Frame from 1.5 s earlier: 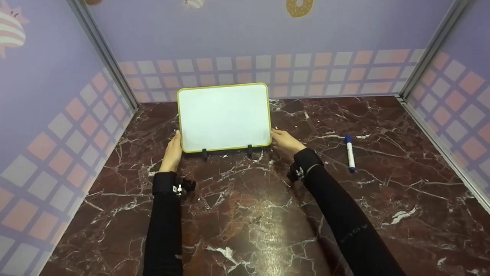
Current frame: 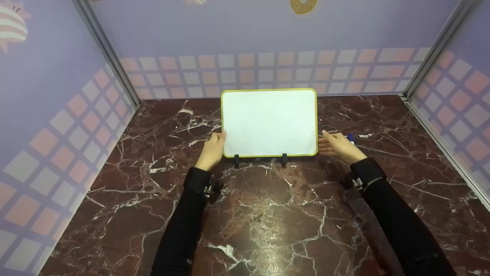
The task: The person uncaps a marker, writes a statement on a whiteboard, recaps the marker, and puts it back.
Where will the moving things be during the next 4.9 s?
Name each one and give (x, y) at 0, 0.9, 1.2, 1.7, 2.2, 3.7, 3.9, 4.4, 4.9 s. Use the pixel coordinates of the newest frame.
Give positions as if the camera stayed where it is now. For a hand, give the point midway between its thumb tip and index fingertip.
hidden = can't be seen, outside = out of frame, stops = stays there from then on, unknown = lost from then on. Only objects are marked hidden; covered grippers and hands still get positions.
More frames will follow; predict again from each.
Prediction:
yellow-framed whiteboard: (269, 123) (263, 124) (258, 126) (263, 133) stops
white marker with blue end: hidden (353, 153) (353, 153) (353, 153) (353, 153) (356, 144) (354, 129) (300, 139) (287, 153)
blue marker cap: (351, 138) (351, 138) (351, 138) (351, 138) (351, 138) (351, 129) (346, 110) (282, 126) (266, 151)
left hand: (221, 131) (214, 140) (211, 146) (215, 152) (217, 152) (198, 119) (203, 115) (256, 129) (266, 150)
right hand: (316, 133) (310, 135) (305, 137) (310, 147) (313, 148) (353, 141) (348, 130) (302, 138) (287, 152)

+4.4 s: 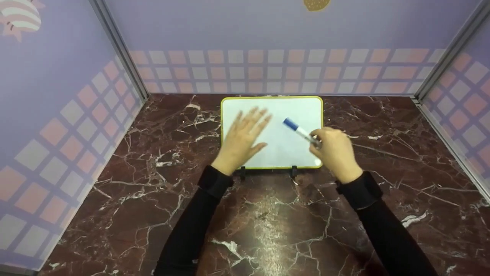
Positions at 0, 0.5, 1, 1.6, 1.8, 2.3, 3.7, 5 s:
white marker with blue end: (309, 138) (295, 152) (301, 142) (308, 138) (307, 139) (304, 141) (286, 152) (259, 138)
blue marker cap: (290, 124) (273, 149) (260, 139) (196, 145) (197, 151) hidden (196, 160) hidden
left hand: (264, 126) (273, 148) (261, 138) (194, 142) (193, 147) (193, 152) (279, 152) (218, 123)
right hand: (311, 138) (294, 150) (303, 139) (312, 136) (311, 137) (308, 139) (288, 142) (249, 132)

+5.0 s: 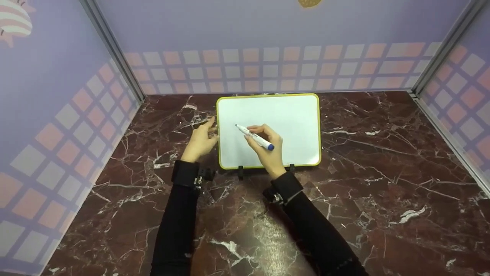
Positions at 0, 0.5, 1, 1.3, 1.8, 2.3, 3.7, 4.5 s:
white marker with blue end: (255, 137) (253, 135) (251, 130) (250, 130) (252, 133) (255, 130) (260, 133) (268, 128)
left hand: (214, 123) (216, 134) stops
right hand: (246, 131) (244, 130) (242, 126) (241, 127) (244, 130) (248, 126) (252, 130) (259, 124)

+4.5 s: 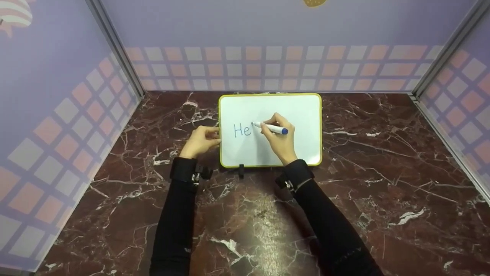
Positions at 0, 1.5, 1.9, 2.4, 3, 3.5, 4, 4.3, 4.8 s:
white marker with blue end: (270, 127) (283, 131) (283, 135) (296, 129) (297, 129) (301, 130) (307, 129) (309, 129) (313, 128)
right hand: (261, 123) (274, 127) (276, 130) (288, 124) (290, 124) (295, 124) (301, 123) (303, 123) (306, 122)

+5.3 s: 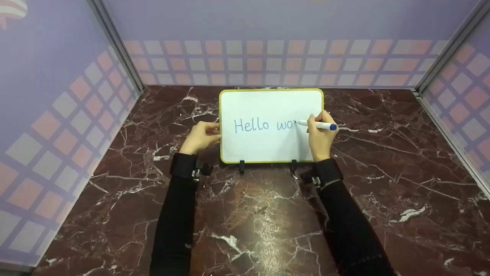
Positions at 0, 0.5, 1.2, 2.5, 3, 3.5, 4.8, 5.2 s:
white marker with blue end: (315, 124) (321, 125) (322, 127) (331, 126) (336, 124) (338, 128) (379, 124) (375, 124)
blue marker cap: hidden hidden hidden hidden hidden hidden (195, 157) (212, 143)
left hand: (218, 128) (218, 128) (218, 128) (218, 128) (218, 128) (219, 128) (190, 144) (187, 139)
right hand: (310, 118) (316, 117) (317, 122) (325, 119) (330, 117) (333, 120) (371, 115) (368, 115)

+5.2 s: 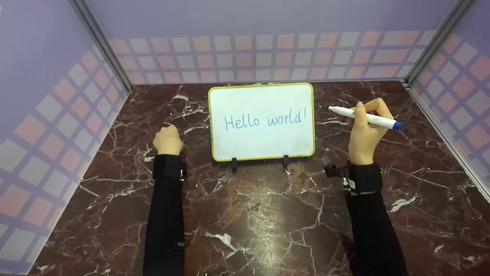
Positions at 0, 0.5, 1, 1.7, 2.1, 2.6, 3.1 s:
white marker with blue end: (364, 117) (332, 124) (305, 134) (310, 137) (306, 132) (300, 130) (316, 114)
blue marker cap: (203, 142) (230, 118) (261, 131) (273, 137) (270, 132) (267, 130) (292, 106)
left hand: (178, 138) (229, 115) (261, 126) (274, 133) (270, 130) (265, 127) (253, 108)
right hand: (357, 108) (324, 114) (298, 126) (297, 130) (300, 117) (287, 129) (311, 112)

